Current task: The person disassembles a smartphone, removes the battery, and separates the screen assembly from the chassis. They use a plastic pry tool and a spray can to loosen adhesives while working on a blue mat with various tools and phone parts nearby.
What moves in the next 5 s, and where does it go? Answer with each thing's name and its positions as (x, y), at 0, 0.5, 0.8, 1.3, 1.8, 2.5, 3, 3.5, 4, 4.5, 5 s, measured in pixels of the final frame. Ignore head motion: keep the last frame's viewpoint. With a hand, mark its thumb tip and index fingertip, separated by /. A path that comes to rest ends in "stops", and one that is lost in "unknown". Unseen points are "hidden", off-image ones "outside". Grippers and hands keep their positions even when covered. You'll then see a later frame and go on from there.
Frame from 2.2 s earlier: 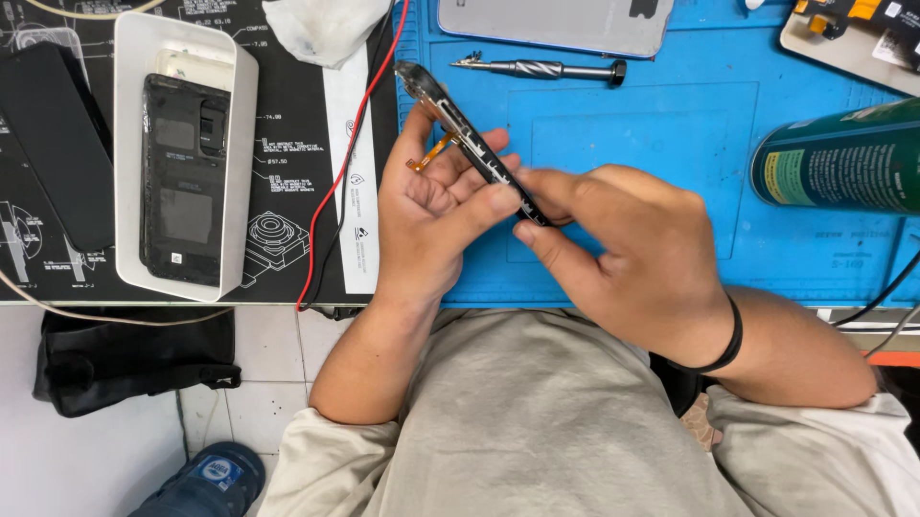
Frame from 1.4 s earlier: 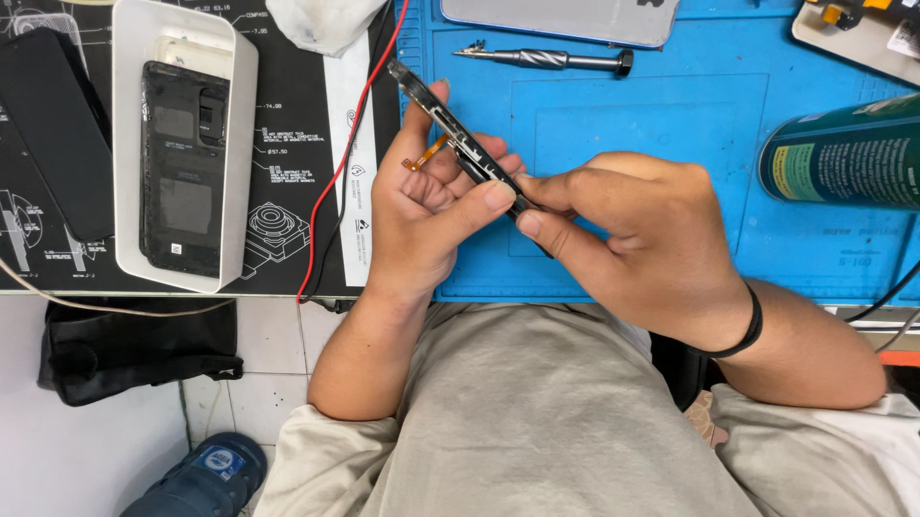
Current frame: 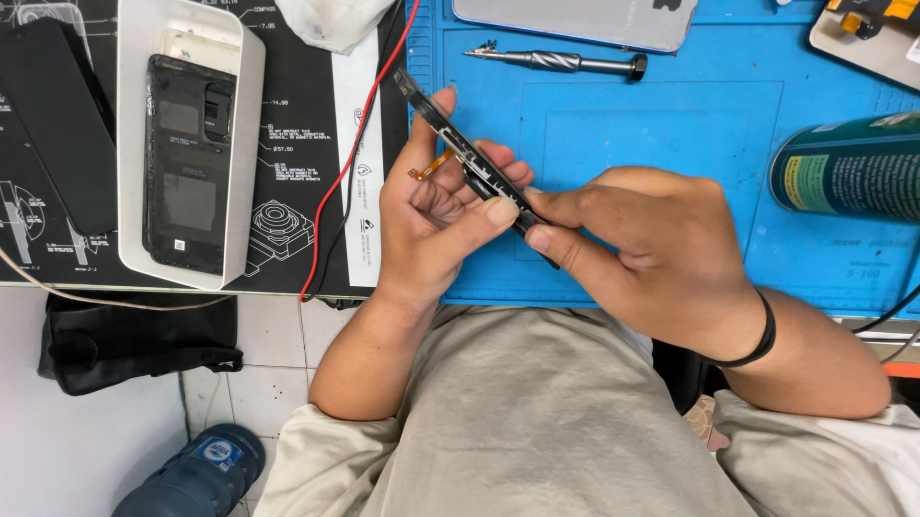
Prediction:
smartphone chassis: (476, 162) (480, 156) (477, 155) (472, 164) (467, 154) (462, 154) (466, 181) (473, 193) stops
left hand: (505, 207)/(450, 93) (506, 199)/(446, 89) (496, 188)/(449, 83) (477, 200)/(442, 91) (487, 194)/(387, 52) (470, 165)/(389, 67) (482, 187)/(378, 90) (504, 218)/(390, 105) (498, 221)/(392, 114) (492, 198)/(387, 105) (468, 190)/(376, 108)
right hand: (531, 241)/(540, 206) (533, 225)/(544, 197) (530, 231)/(532, 197) (522, 238)/(527, 200) (514, 238)/(522, 201) (550, 239)/(556, 234) (549, 271)/(560, 266) (533, 247)/(538, 255) (530, 250)/(541, 250) (529, 240)/(545, 245) (638, 219)/(665, 201)

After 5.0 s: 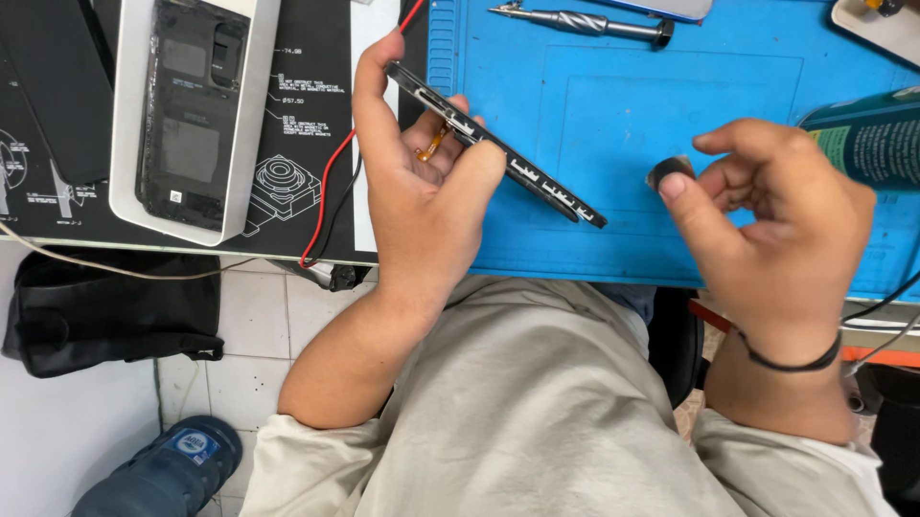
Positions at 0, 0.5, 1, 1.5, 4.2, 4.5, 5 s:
smartphone chassis: (497, 145) (463, 159) (485, 138) (485, 135) (487, 142) (484, 151) (486, 152)
green spray can: (870, 141) (870, 141) (914, 285) (668, 285) (910, 149) (876, 147) (876, 147)
left hand: (487, 148)/(399, 56) (442, 142)/(366, 54) (459, 136)/(385, 54) (466, 128)/(384, 51) (461, 135)/(385, 54) (461, 137)/(386, 62) (468, 147)/(394, 70)
right hand: (657, 180)/(685, 160) outside (904, 305)/outside (601, 316)/(630, 246) (790, 228)/(885, 164) (558, 253)/(581, 218) (566, 230)/(567, 205)

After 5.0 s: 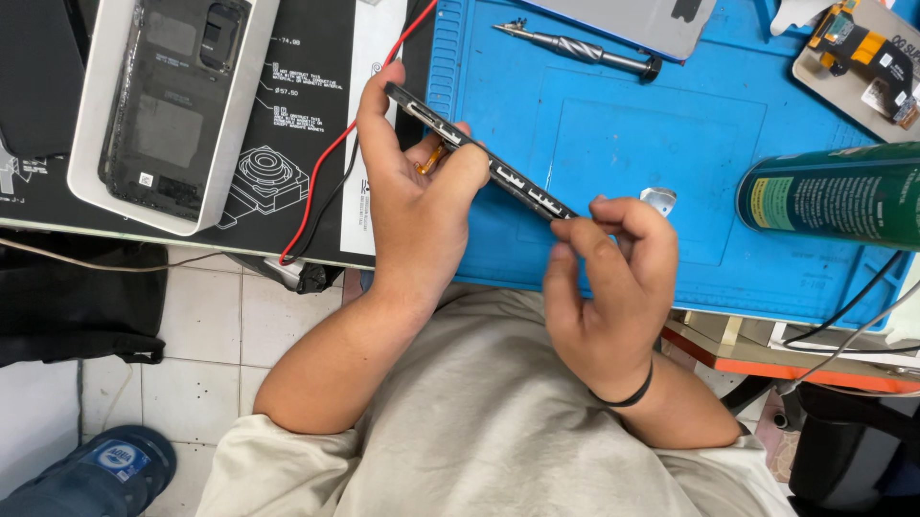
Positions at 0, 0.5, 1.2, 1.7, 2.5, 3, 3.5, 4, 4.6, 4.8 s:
left hand: (472, 155)/(401, 70) (477, 152)/(409, 62) (475, 159)/(408, 62) (492, 169)/(410, 70) (488, 166)/(403, 67) (488, 161)/(409, 64) (495, 160)/(416, 47) (486, 163)/(411, 48) stops
right hand: (558, 243)/(564, 219) (570, 235)/(563, 223) (584, 242)/(557, 214) (580, 234)/(558, 215) (579, 239)/(550, 218) (576, 240)/(549, 219) (576, 241)/(548, 215) (566, 237)/(542, 216) stops

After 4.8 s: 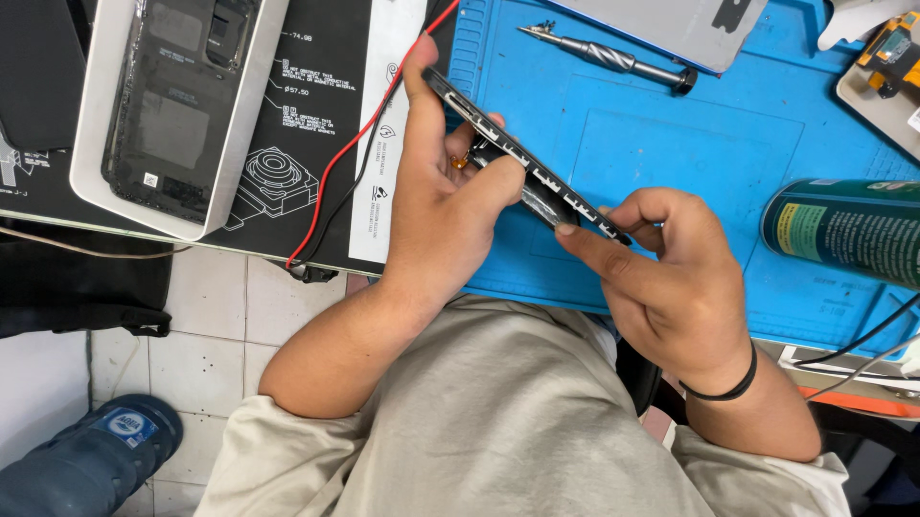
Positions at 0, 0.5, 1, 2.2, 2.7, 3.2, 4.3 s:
smartphone chassis: (528, 159) (529, 156) (532, 148) (539, 152) (552, 149) (550, 149) (616, 137)
phone battery: (530, 197) (528, 192) (526, 185) (537, 188) (548, 188) (533, 205) (475, 193)
left hand: (509, 171)/(427, 40) (512, 166)/(422, 37) (510, 164)/(429, 26) (584, 228)/(436, 25) (553, 180)/(471, 39) (536, 195)/(478, 50) (449, 167)/(417, 91)
right hand: (592, 246)/(568, 233) (601, 243)/(571, 232) (608, 243)/(572, 233) (592, 248)/(596, 197) (591, 248)/(593, 196) (594, 252)/(595, 204) (708, 220)/(682, 182)

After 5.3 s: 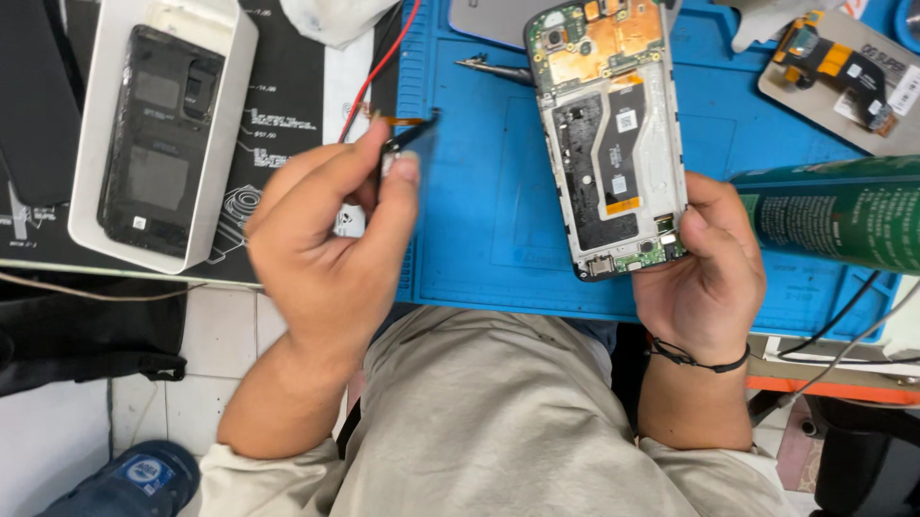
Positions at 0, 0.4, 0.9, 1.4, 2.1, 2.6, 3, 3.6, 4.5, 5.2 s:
smartphone chassis: (607, 136) (616, 134) (522, 146) (505, 154) (513, 161) (500, 169) (489, 175) (472, 177) (478, 186) (469, 170)
phone battery: (402, 146) (424, 204) (380, 217) (380, 217) (380, 217) (380, 217) (380, 217) (380, 217) (380, 217) hidden
left hand: (411, 167)/(388, 132) (493, 227)/(476, 232) (514, 187)/(512, 121) (475, 157)/(481, 106) (502, 175)/(496, 116) (507, 182)/(486, 99) (489, 184)/(472, 96) (439, 162)/(469, 105) (451, 169)/(475, 111) (367, 159)/(494, 127)
right hand: (703, 218)/(669, 183) (713, 214)/(674, 178) (654, 245)/(596, 196) (576, 262)/(576, 227) (570, 239)/(590, 220) (553, 233)/(567, 230) (556, 258)/(567, 258) (545, 286)/(555, 268) (564, 287)/(564, 268) (565, 258)/(588, 238)

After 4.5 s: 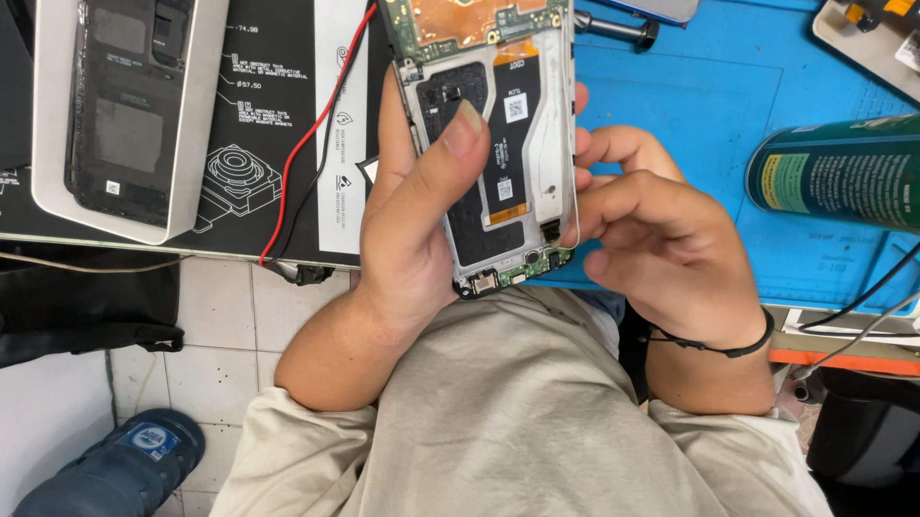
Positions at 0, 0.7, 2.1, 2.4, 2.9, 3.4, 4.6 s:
smartphone chassis: (489, 144) (479, 125) (612, 156) (627, 162) (618, 144) stops
phone battery: (369, 171) hidden (426, 169) (430, 175) (414, 193) (418, 182) (411, 170)
left hand: (461, 118)/(488, 53) (362, 105)/(510, 73) (440, 237)/(406, 134) (453, 232)/(397, 118) (456, 240)/(389, 180) (388, 217)/(394, 137) (389, 205)/(387, 126)
right hand: (580, 259)/(582, 238) (581, 228)/(608, 205) (618, 251)/(688, 130) (631, 252)/(695, 145) (524, 251)/(534, 183) (463, 250)/(468, 137) (455, 239)/(456, 123)

